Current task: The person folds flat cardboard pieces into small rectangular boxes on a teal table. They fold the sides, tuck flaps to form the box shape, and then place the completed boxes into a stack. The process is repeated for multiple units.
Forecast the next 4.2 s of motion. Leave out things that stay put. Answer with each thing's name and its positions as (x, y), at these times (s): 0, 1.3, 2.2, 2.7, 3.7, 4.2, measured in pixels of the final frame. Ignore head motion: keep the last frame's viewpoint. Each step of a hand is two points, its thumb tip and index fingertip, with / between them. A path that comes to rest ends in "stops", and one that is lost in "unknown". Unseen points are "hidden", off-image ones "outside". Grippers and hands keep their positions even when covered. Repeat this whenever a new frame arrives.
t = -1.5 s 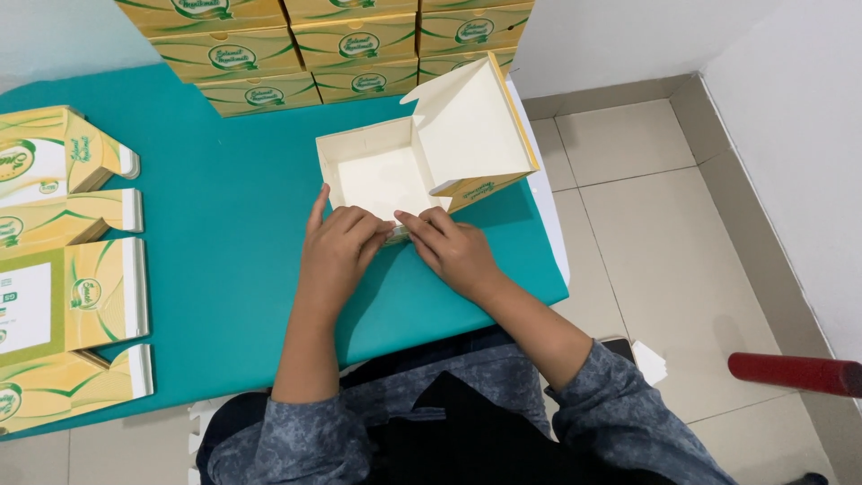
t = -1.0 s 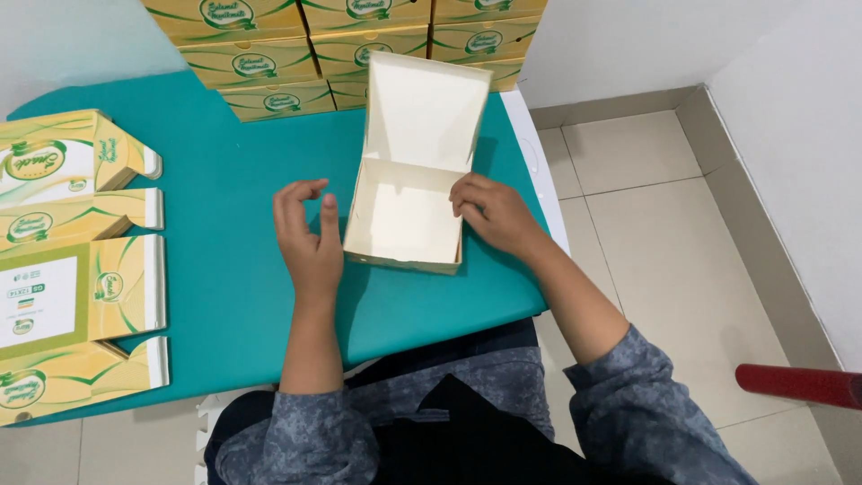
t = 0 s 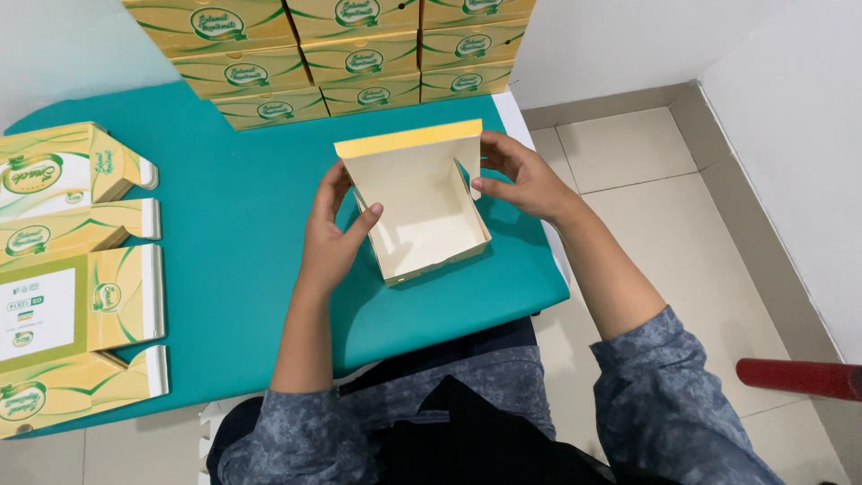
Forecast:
yellow snack box with lid: (418, 202) (419, 185) (420, 185) (420, 182) (415, 175) (416, 177)
left hand: (383, 204)/(346, 158) (360, 221)/(369, 183) (375, 226)/(369, 222) (377, 225)/(369, 206) (394, 223)/(403, 197) (399, 225)/(403, 198)
right hand: (469, 186)/(463, 137) (477, 202)/(465, 160) (483, 205)/(485, 205) (481, 204)/(488, 198) (473, 209)/(463, 197) (474, 212)/(466, 191)

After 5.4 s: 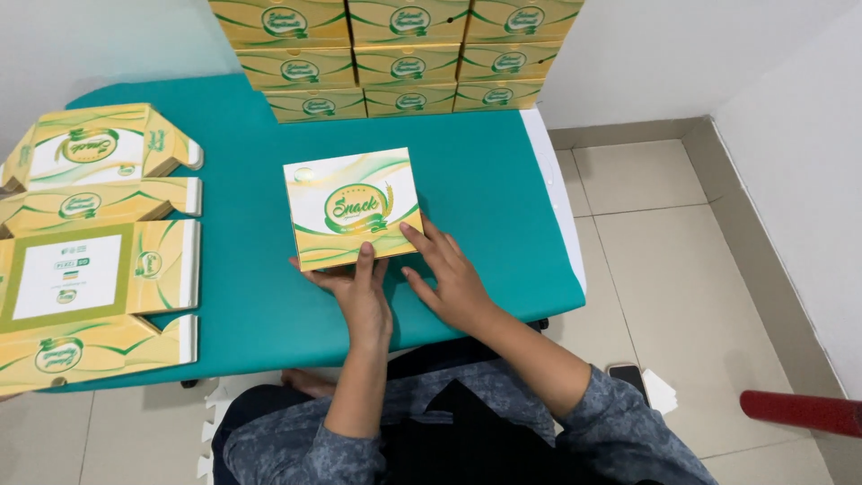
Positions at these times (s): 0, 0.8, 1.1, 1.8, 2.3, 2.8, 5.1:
yellow snack box with lid: (354, 209) (194, 99) (204, 72) (218, 74) stops
left hand: (368, 231)/(286, 260) (190, 109)/(165, 144) (215, 105)/(209, 114) (225, 153)/(218, 146) (215, 160)/(198, 146) (168, 164)/(150, 134) unknown
right hand: (407, 271)/(402, 227) (417, 271)/(413, 226) (416, 270)/(412, 225) (422, 269)/(417, 226) (421, 264)/(417, 221) (426, 258)/(423, 218) (428, 264)/(423, 222)

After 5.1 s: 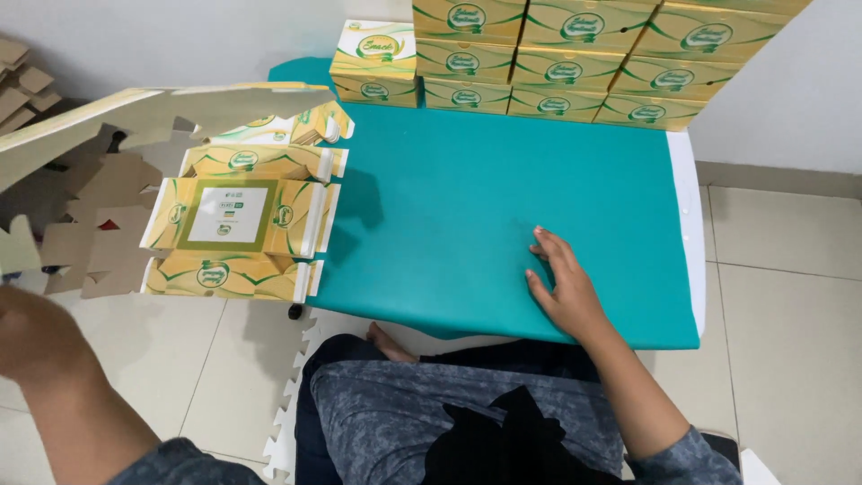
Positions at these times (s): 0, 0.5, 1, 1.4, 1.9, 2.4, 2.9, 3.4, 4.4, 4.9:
flat die-cut snack box blank: hidden (522, 250) (554, 218) (556, 223) (548, 228) stops
right hand: (528, 274)/(534, 231) (603, 256)/(608, 240) (551, 356)/(554, 281) (580, 302)/(566, 282) (534, 329)/(544, 288) (526, 332)/(542, 290) (523, 331)/(527, 288) (547, 336)/(564, 291) (573, 235)/(567, 223) (552, 242)/(547, 216)

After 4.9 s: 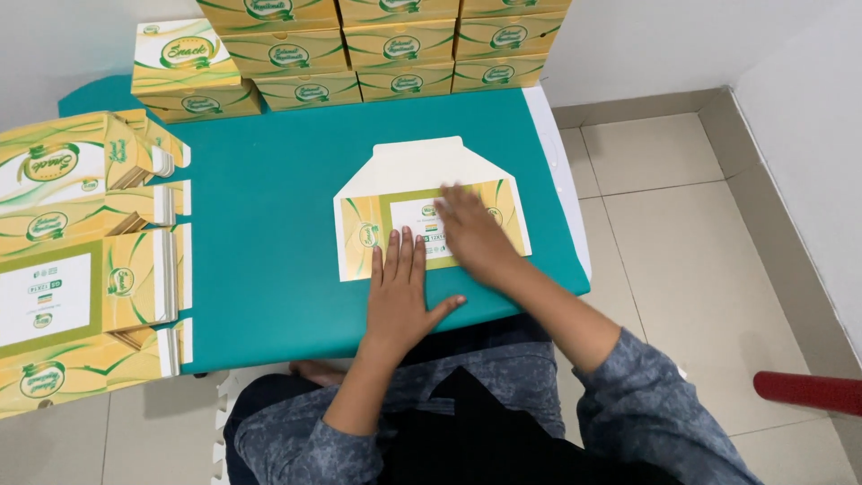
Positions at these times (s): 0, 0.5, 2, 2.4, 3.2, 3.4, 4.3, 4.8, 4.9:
flat die-cut snack box blank: (428, 216) (429, 217) (433, 226) (463, 241) (452, 217) stops
left hand: (468, 297)/(422, 239) (455, 342)/(403, 256) (383, 285)/(333, 240) (385, 319)/(335, 260) (480, 328)/(451, 266) (473, 335)/(449, 267) (441, 341)/(412, 284) (441, 345)/(410, 286) (441, 348)/(410, 287)
right hand: (444, 226)/(433, 200) (490, 280)/(491, 249) (516, 268)/(533, 245) (576, 253)/(558, 245) (460, 299)/(453, 281) (470, 300)/(467, 281) (449, 308)/(440, 293) (552, 221)/(557, 204) (534, 205)/(541, 202)

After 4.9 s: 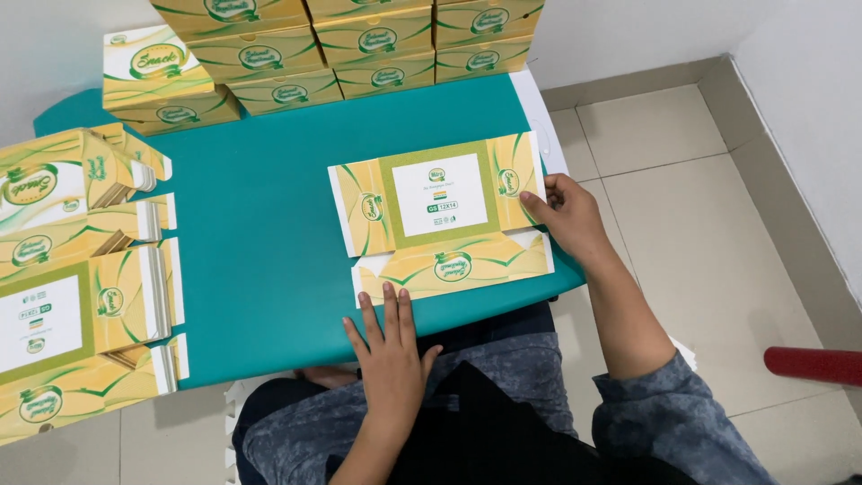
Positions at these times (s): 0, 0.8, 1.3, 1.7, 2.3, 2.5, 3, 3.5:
flat die-cut snack box blank: (440, 213) (470, 196) (436, 216) stops
left hand: (439, 347)/(403, 289) (441, 342)/(391, 300) (335, 303)/(346, 288) (338, 289)/(327, 281) (363, 319)/(340, 284) (367, 317)/(340, 285) (371, 315)/(342, 281) (376, 317)/(361, 275)
right hand: (526, 196)/(534, 192) (455, 271)/(427, 259) (427, 314)/(407, 285) (395, 326)/(389, 285) (358, 319)/(337, 289) (359, 313)/(345, 282) (359, 316)/(338, 286) (431, 361)/(410, 337)

